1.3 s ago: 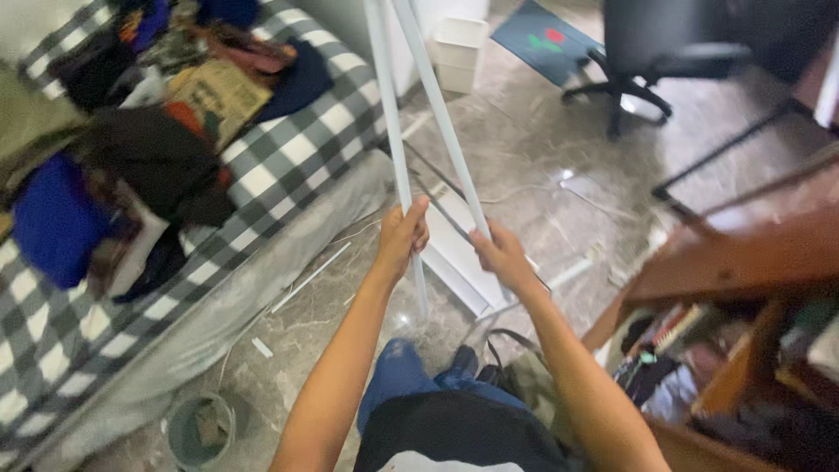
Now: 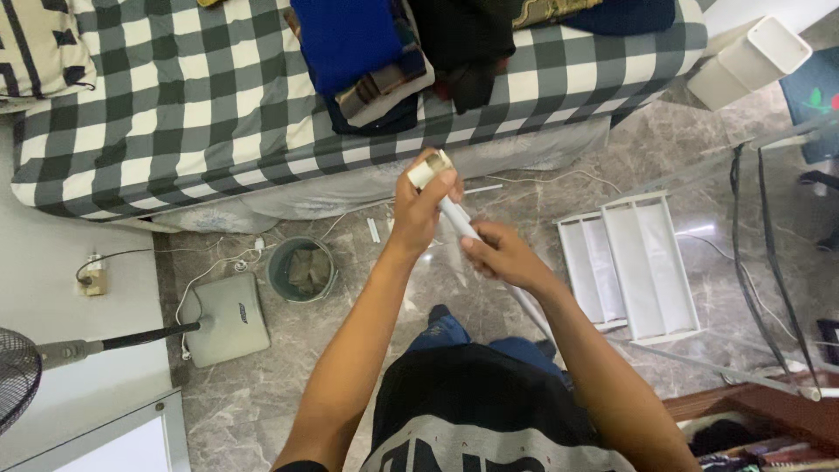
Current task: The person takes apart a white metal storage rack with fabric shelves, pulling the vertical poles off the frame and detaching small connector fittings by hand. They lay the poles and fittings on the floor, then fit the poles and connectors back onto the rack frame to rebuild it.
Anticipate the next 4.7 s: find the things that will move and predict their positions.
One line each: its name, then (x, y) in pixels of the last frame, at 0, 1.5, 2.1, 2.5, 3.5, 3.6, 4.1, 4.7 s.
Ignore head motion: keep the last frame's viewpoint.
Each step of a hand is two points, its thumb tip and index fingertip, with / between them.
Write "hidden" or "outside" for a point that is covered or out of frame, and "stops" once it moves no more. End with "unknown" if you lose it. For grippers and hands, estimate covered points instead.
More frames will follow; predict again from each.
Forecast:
long white metal pole: (492, 258) (434, 234) (340, 210) (343, 200) (349, 161) (360, 161) (357, 171) (455, 134)
long white metal pole: (485, 249) (396, 229) (374, 215) (369, 207) (381, 164) (386, 166) (373, 165) (458, 109)
cream plastic corner connector: (429, 170) (317, 170) (279, 183) (281, 168) (258, 135) (269, 137) (286, 156) (293, 159)
left hand: (447, 175)/(449, 171) (317, 165)/(327, 185) (267, 170)/(287, 193) (268, 154)/(287, 179) (249, 153)/(274, 136) (279, 149)/(277, 124) (312, 156)/(280, 128) (314, 155)/(312, 172)
right hand: (464, 240)/(469, 254) (393, 230)/(394, 219) (353, 231)/(366, 226) (358, 220)/(372, 223) (347, 169)/(372, 186) (355, 173)/(380, 188) (361, 185)/(375, 193) (374, 170)/(388, 154)

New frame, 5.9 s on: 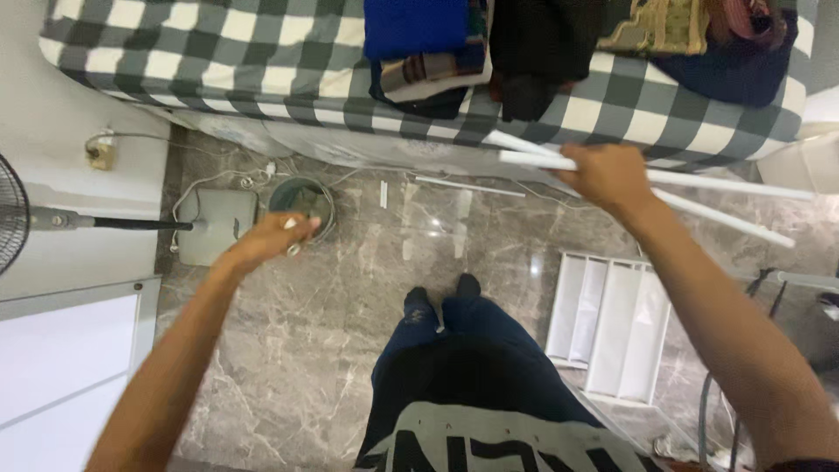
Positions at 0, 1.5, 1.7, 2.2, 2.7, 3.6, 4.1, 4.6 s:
long white metal pole: (642, 191) (486, 203) (510, 207) (488, 204) (458, 204) (471, 198) stops
long white metal pole: (655, 176) (491, 193) (518, 198) (490, 194) (458, 200) (473, 193) (464, 195) (464, 195)
cream plastic corner connector: (292, 236) (359, 223) (396, 234) (376, 222) (397, 207) (420, 192) (402, 181) (411, 183)
left hand: (318, 225)/(309, 241) (345, 191)/(366, 193) (380, 202)/(389, 203) (376, 194)/(372, 193) (421, 194)/(405, 182) (430, 188)/(419, 183) (410, 178)/(399, 173) (414, 175)/(407, 166)
right hand: (550, 171)/(563, 156) (626, 188)/(612, 191) (648, 186)/(655, 178) (615, 204)/(605, 205) (524, 211)/(524, 213) (526, 206)/(548, 199) (485, 230)/(494, 215) (479, 232)/(492, 215)

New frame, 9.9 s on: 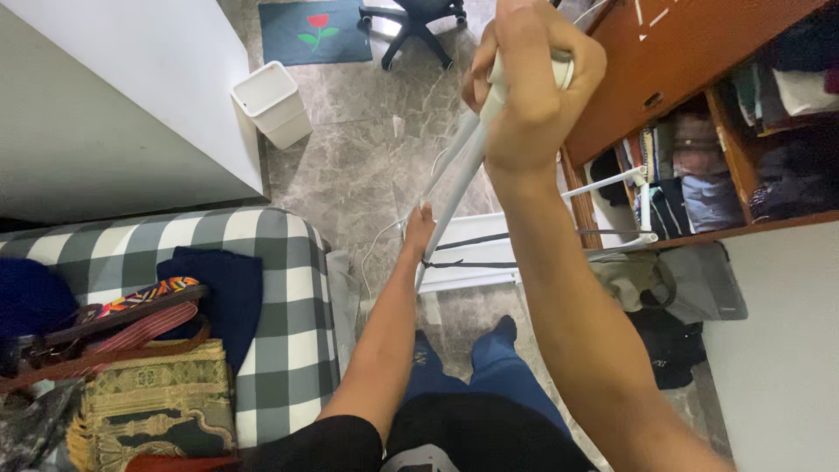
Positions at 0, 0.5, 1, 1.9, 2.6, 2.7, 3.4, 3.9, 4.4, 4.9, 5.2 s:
long white metal pole: (454, 147) (443, 145) (505, 67) (425, 161) hidden hidden hidden hidden hidden hidden hidden
long white metal pole: (461, 177) (461, 177) (461, 177) (445, 165) (453, 156) (450, 157) (437, 163) (453, 156) (442, 158) (459, 149) (448, 154)
cream plastic corner connector: (531, 72) (510, 72) outside (448, 179) (469, 182) (462, 189) (454, 207) (447, 208) (466, 204) (486, 196) (478, 194)
left hand: (434, 180)/(432, 197) (423, 186)/(423, 197) (431, 180)/(430, 190) (429, 207)/(430, 202) (430, 193)/(451, 210) (430, 212)/(446, 220) (438, 251)/(434, 241) (437, 253)/(433, 243) (437, 249)/(429, 241) (446, 253)/(436, 243) (443, 256)/(437, 243)
right hand: (515, 10)/(489, 72) outside/(471, 68) outside (436, 129)/(435, 163) (455, 136)/(433, 135) (446, 148)/(430, 154) (431, 167)/(441, 195) (449, 174)/(445, 167) (440, 183)/(445, 176) (453, 184)/(449, 165) (441, 182)/(450, 173)

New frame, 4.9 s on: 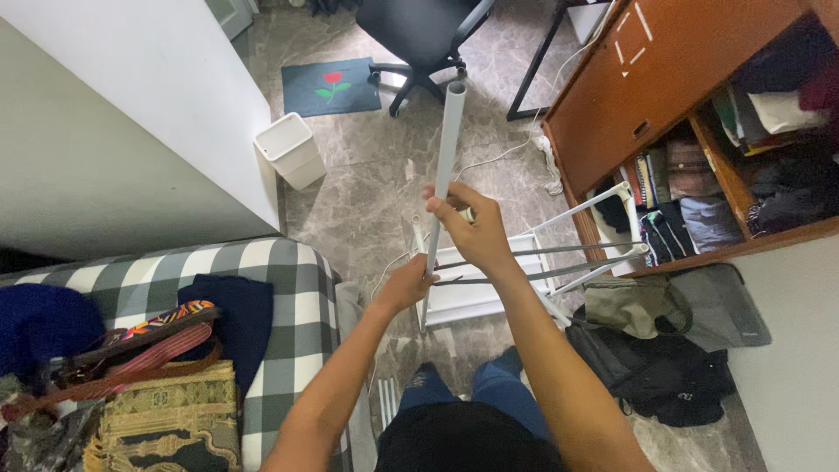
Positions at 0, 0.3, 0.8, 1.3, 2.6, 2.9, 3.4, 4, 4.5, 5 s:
long white metal pole: hidden hidden hidden hidden hidden hidden hidden (506, 299) (485, 306) (445, 309)
long white metal pole: (443, 177) (434, 182) (433, 184) (430, 179) (436, 178) (429, 183) (441, 179) (438, 174) (496, 200) (371, 273)
cream plastic corner connector: (463, 215) (454, 213) (455, 216) (452, 215) (455, 221) (451, 220) (462, 220) (470, 214) (523, 216) (420, 227)
left hand: (441, 276)/(432, 267) (438, 279)/(432, 267) (432, 278)/(433, 264) (433, 276)/(429, 267) (437, 280)/(440, 267) (436, 278)/(435, 269) (444, 280)/(442, 269) (449, 264)/(433, 257) (343, 279)/(334, 269) (277, 437)/(271, 431)
right hand: (431, 204)/(428, 188) (420, 203)/(429, 195) (420, 211)/(436, 191) (420, 210)/(429, 201) (422, 213)/(443, 203) (421, 212)/(436, 206) (428, 215)/(446, 204) (441, 209)/(436, 190) (528, 184)/(528, 173) (405, 199)/(391, 191)

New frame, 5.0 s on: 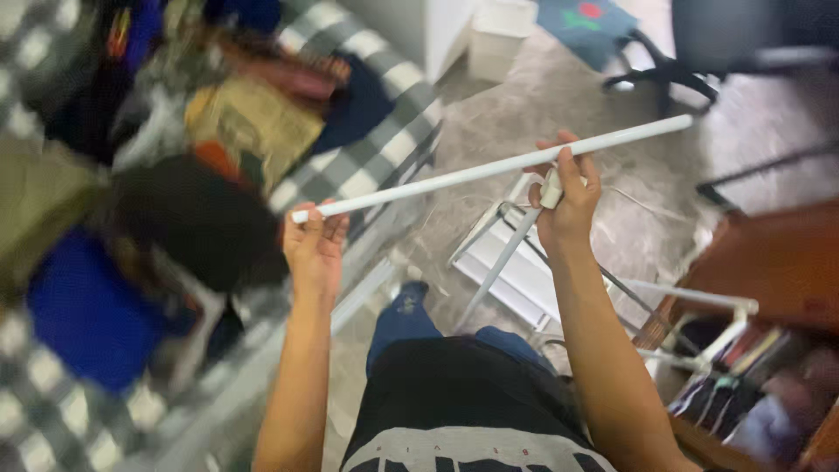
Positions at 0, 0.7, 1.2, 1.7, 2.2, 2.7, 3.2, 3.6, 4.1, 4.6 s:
long white metal pole: (499, 265) (457, 355) (448, 363) (483, 342) (431, 298) (431, 288) (407, 282) (332, 332) (342, 341) (319, 357)
long white metal pole: (493, 169) (301, 466) outside (342, 353) (344, 331) (342, 323) (348, 341) stops
cream plastic corner connector: (552, 187) (449, 268) (438, 301) (441, 288) (406, 277) (401, 266) (383, 257) (352, 274) (383, 281) (355, 288)
left hand: (311, 215)/(311, 208) outside outside (318, 389)/(313, 385) (332, 334)/(325, 333) (325, 329)/(317, 330) (323, 324)/(319, 317) (346, 313)/(331, 306) (359, 309)/(362, 307) (346, 318)/(338, 316)
right hand: (569, 153)/(564, 137) (425, 251)/(423, 223) (414, 301)/(419, 282) (425, 279)/(427, 272) (391, 274)/(393, 264) (387, 264)/(390, 255) (370, 251)/(371, 248) (357, 264)/(352, 266) (382, 258)/(385, 273) (345, 281)/(346, 280)

